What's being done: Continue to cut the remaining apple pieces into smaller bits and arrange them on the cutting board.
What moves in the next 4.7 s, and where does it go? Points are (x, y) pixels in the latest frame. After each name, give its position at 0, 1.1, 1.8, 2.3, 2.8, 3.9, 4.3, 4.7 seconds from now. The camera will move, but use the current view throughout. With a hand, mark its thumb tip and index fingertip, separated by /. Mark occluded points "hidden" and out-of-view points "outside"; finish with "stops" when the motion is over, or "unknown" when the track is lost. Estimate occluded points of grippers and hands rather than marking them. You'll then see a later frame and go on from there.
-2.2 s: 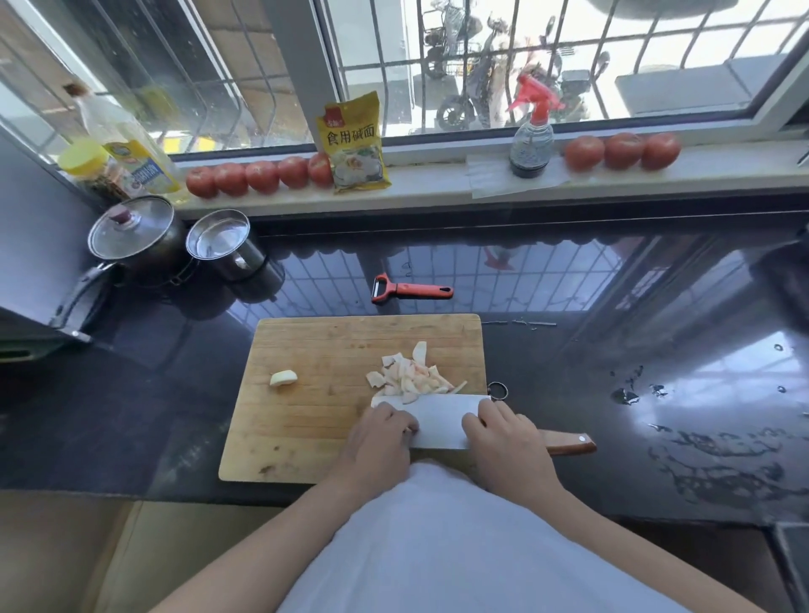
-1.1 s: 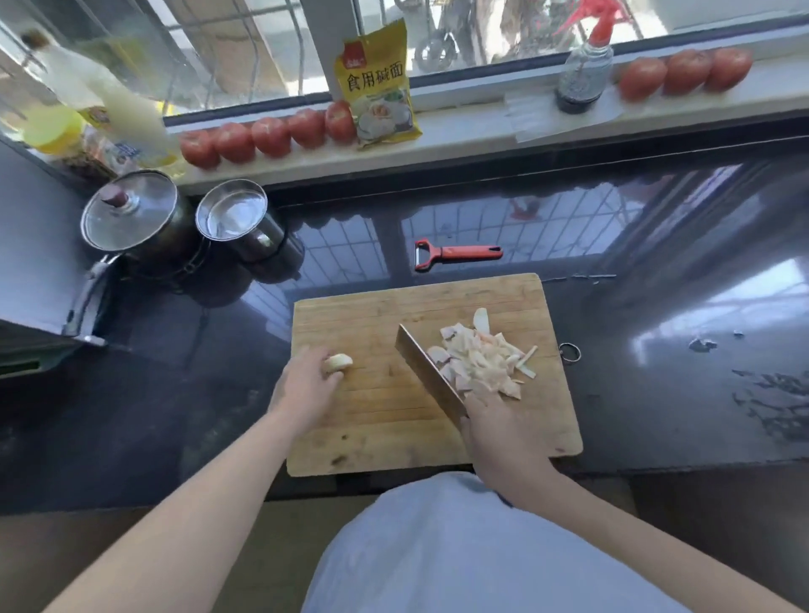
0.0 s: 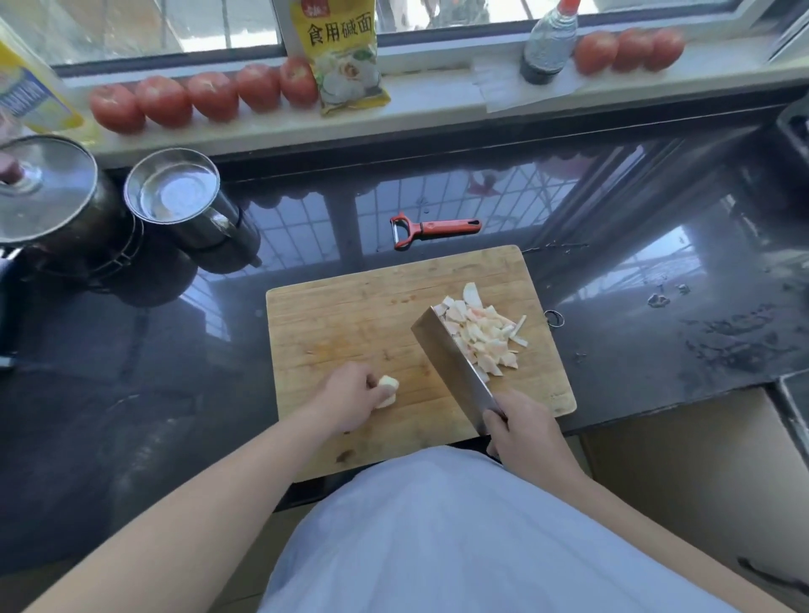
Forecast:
cleaver with wooden handle: (463, 378) (443, 395) (447, 403) (434, 393) (419, 387) (432, 399) (418, 390) (433, 403)
peeled apple wedge: (387, 389) (400, 385) stops
left hand: (389, 383)/(376, 393) (401, 377)/(392, 389) (399, 380)/(393, 391) (399, 378)/(391, 388) (396, 385)/(393, 387) (399, 381)/(392, 386) (398, 381)/(394, 380) (396, 383)/(392, 387)
right hand: (496, 414)/(502, 429) (483, 430)/(486, 437) (488, 440)/(486, 441) (476, 434)/(480, 443) (458, 418)/(464, 428) (473, 433)/(477, 442) (457, 421)/(462, 435) (472, 438)/(477, 442)

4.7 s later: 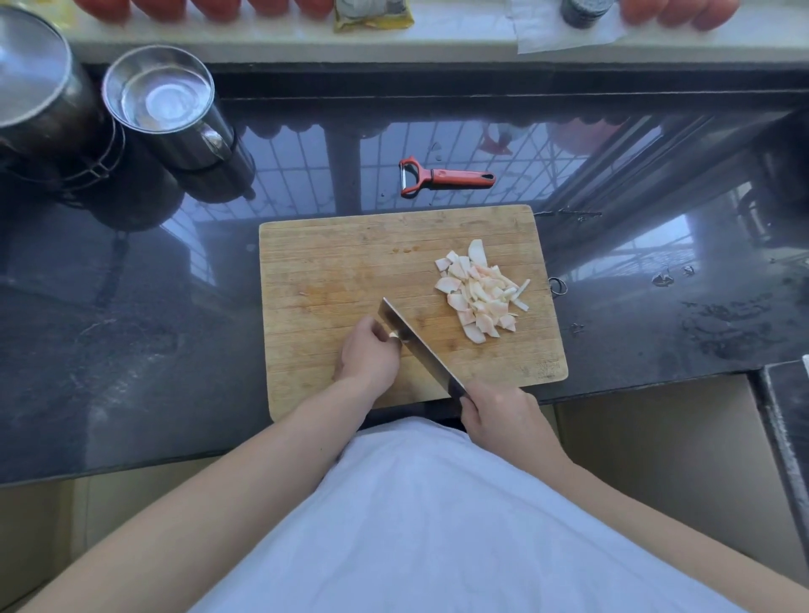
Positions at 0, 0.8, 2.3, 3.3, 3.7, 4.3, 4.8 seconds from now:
cleaver with wooden handle: (429, 356) (428, 365) (415, 359) (444, 343) (437, 363) (443, 368) (436, 361)
peeled apple wedge: (392, 335) (390, 339) hidden (406, 344) stops
left hand: (390, 334)/(387, 338) (393, 336)/(383, 341) (383, 346)/(383, 342) (403, 340)/(402, 343) stops
right hand: (466, 394)/(469, 399) (463, 405)/(471, 414) (462, 395)/(464, 408) (478, 386)/(488, 406) (474, 420)/(478, 423) (481, 420)/(486, 430) (475, 415)/(482, 420)

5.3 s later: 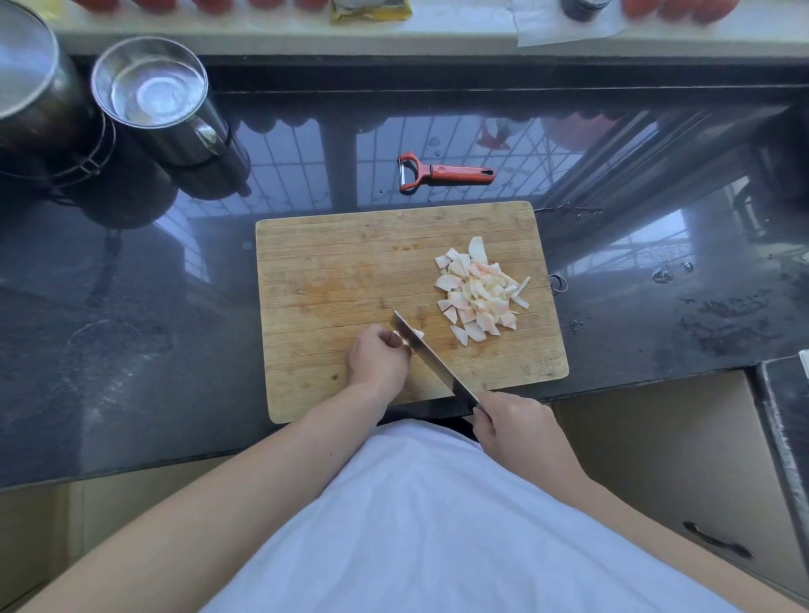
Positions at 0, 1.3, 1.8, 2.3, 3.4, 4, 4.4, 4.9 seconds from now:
cleaver with wooden handle: (442, 369) (425, 345) (451, 351) (452, 360) (441, 359) (464, 341) (461, 343) (458, 348)
left hand: (402, 340)/(402, 343) (399, 350)/(398, 346) (407, 335)/(404, 340) (402, 338)/(401, 341) (393, 346)/(404, 349) (409, 327)/(403, 347) (381, 338)/(389, 355) (403, 336)/(394, 354)
right hand: (486, 417)/(494, 421) (480, 374)/(484, 380) (501, 402)/(510, 405) (501, 403)/(513, 406) (483, 395)/(494, 405) (493, 377)/(505, 401) (492, 382)/(504, 404) (487, 385)/(497, 404)

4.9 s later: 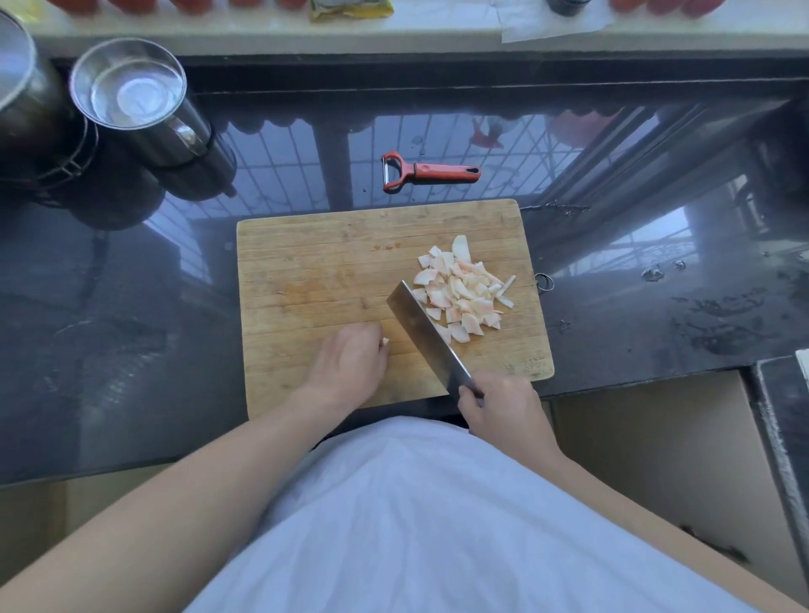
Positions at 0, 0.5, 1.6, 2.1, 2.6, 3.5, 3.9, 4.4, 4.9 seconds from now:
cleaver with wooden handle: (436, 348) (417, 357) (465, 310) (512, 329) (517, 328) (529, 322) (532, 322) (521, 336) (404, 301)
left hand: (382, 336)/(372, 354) (379, 340)/(388, 359) (384, 327)/(379, 337) (353, 291)/(370, 282) (470, 310)/(480, 297) (495, 313)/(490, 299) (488, 316)/(493, 315) (406, 264)/(416, 239) (415, 328)/(425, 326)
right hand: (465, 386)/(475, 405) (453, 393)/(467, 408) (504, 346)/(520, 367) (583, 335)/(555, 323) (570, 337)/(561, 339) (582, 348)/(570, 337) (581, 348)/(568, 337) (567, 370)/(561, 347) (444, 368)/(430, 338)

